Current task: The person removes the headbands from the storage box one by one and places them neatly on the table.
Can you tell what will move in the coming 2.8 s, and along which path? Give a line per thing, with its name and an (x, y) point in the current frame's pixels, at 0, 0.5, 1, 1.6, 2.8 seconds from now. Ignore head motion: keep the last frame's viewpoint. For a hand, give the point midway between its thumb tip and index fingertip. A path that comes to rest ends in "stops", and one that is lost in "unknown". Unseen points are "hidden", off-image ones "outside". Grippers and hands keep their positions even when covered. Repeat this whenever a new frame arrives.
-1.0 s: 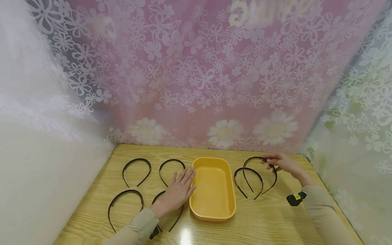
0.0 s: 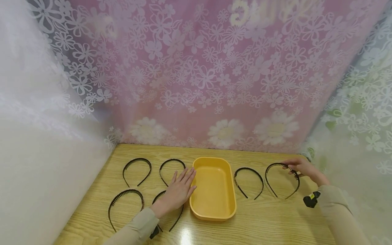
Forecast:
right hand: (287, 163) (289, 167) (288, 170) (288, 170) (277, 161)

